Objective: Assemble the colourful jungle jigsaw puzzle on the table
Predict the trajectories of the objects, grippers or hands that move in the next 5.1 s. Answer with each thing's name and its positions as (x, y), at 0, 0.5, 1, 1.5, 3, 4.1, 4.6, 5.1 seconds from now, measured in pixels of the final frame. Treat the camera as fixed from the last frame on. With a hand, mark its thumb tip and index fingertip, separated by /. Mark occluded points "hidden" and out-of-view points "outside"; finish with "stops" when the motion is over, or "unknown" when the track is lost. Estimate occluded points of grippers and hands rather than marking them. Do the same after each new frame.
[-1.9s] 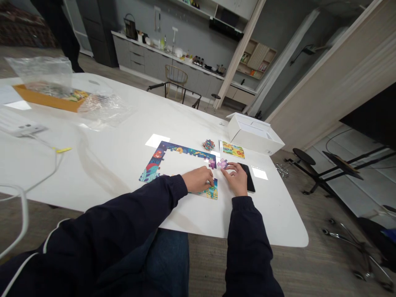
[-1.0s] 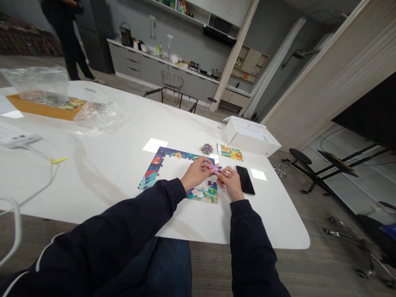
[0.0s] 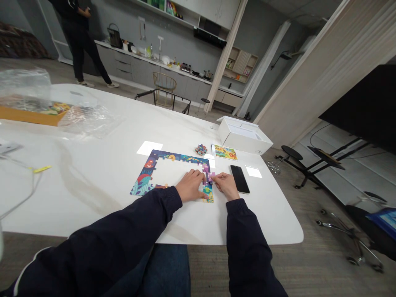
left hand: (207, 198)/(204, 183) (208, 193)/(206, 181) (205, 190)/(207, 180) (205, 190)/(207, 179) (206, 191)/(207, 185) (200, 187)/(208, 183) stops
right hand: (210, 176)/(217, 179) (210, 174)/(213, 172) (211, 175)/(211, 173) (210, 176)/(210, 174) (214, 173)/(214, 175) stops

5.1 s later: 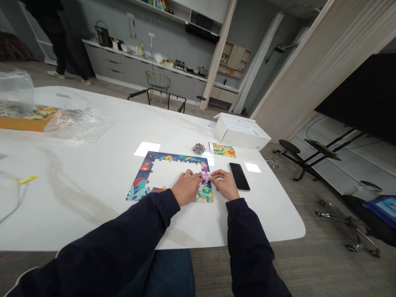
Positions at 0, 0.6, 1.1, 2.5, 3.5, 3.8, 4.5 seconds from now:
purple puzzle piece: (206, 177) (191, 175) (191, 176) (189, 177) (211, 188) (230, 236) (237, 260)
left hand: (197, 186)/(205, 180) (187, 175)/(188, 175) (187, 180)/(191, 171) (191, 181)/(187, 172) (209, 192)/(211, 184) (226, 241)/(230, 234) (230, 266)/(233, 258)

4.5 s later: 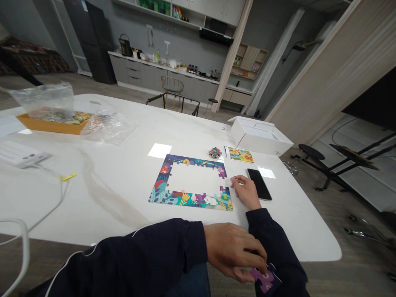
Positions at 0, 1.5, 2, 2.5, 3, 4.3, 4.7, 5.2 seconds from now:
purple puzzle piece: (266, 279) (267, 276) (268, 274) (268, 275) (235, 178) (233, 172) stops
left hand: (259, 285)/(260, 275) (260, 280)/(262, 271) (262, 279)/(262, 268) (261, 279)/(262, 267) (234, 186)/(232, 178) (220, 174)/(222, 168) (221, 175)/(222, 172) (214, 168)/(218, 159)

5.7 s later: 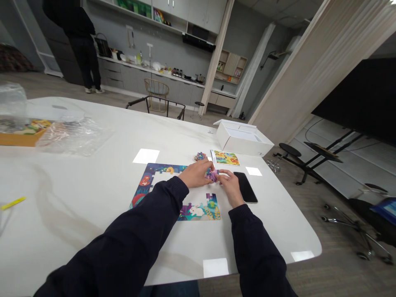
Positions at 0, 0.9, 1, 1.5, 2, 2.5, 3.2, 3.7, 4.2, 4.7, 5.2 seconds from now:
purple puzzle piece: (213, 177) (210, 189) stops
left hand: (211, 180)/(213, 172) (208, 193)/(210, 191) (208, 192)/(210, 191) (208, 191)/(210, 188) (208, 190)/(211, 188) (208, 191)/(211, 189) (207, 190)/(210, 190) (203, 194)/(210, 192) (151, 178)/(153, 168) (151, 176)/(154, 170) (148, 172)/(152, 168)
right hand: (215, 174)/(219, 173) (217, 176)/(217, 176) (215, 178)/(216, 177) (214, 182)/(210, 180) (218, 184)/(209, 179) (210, 199)/(209, 177) (210, 200)/(209, 178) (209, 197)/(209, 178) (212, 185)/(212, 174) (212, 179)/(213, 170) (203, 160)/(201, 151)

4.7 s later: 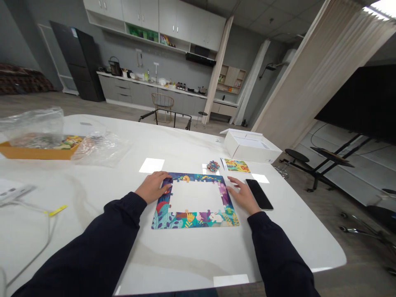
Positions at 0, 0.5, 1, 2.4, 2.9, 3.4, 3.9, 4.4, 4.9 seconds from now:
dark blue patterned puzzle piece: (213, 164) (213, 165) (206, 164) (179, 180) stops
right hand: (227, 187)/(226, 177) (215, 169)/(213, 159) (201, 169)/(205, 158) (181, 184)/(181, 180) (179, 186)/(178, 183) (177, 187)/(176, 183) (177, 187)/(177, 184) (180, 187)/(180, 181) (204, 169)/(204, 163)

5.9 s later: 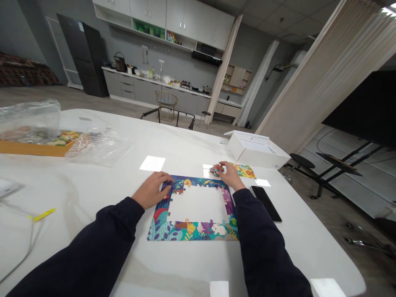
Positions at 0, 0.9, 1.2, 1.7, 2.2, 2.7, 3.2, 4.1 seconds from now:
reddish-brown puzzle piece: (218, 168) (191, 185) (180, 195) (178, 197) (177, 197) (177, 197) (179, 198) (181, 199)
reddish-brown puzzle piece: hidden (214, 170) (214, 170) (214, 170) (214, 170) (214, 170) (218, 169) (192, 185)
left hand: (169, 186)/(173, 182) (169, 187)/(174, 183) (170, 191)/(174, 189) (173, 205)/(175, 195) (173, 203)/(176, 197) (174, 204)/(179, 201) (176, 204)/(180, 205) (169, 186)/(173, 185)
right hand: (218, 172)/(219, 164) (189, 185)/(195, 176) (174, 197)/(183, 187) (186, 202)/(186, 196) (183, 203)/(185, 200) (182, 205)/(184, 200) (220, 174)/(218, 165) (189, 191)/(191, 181)

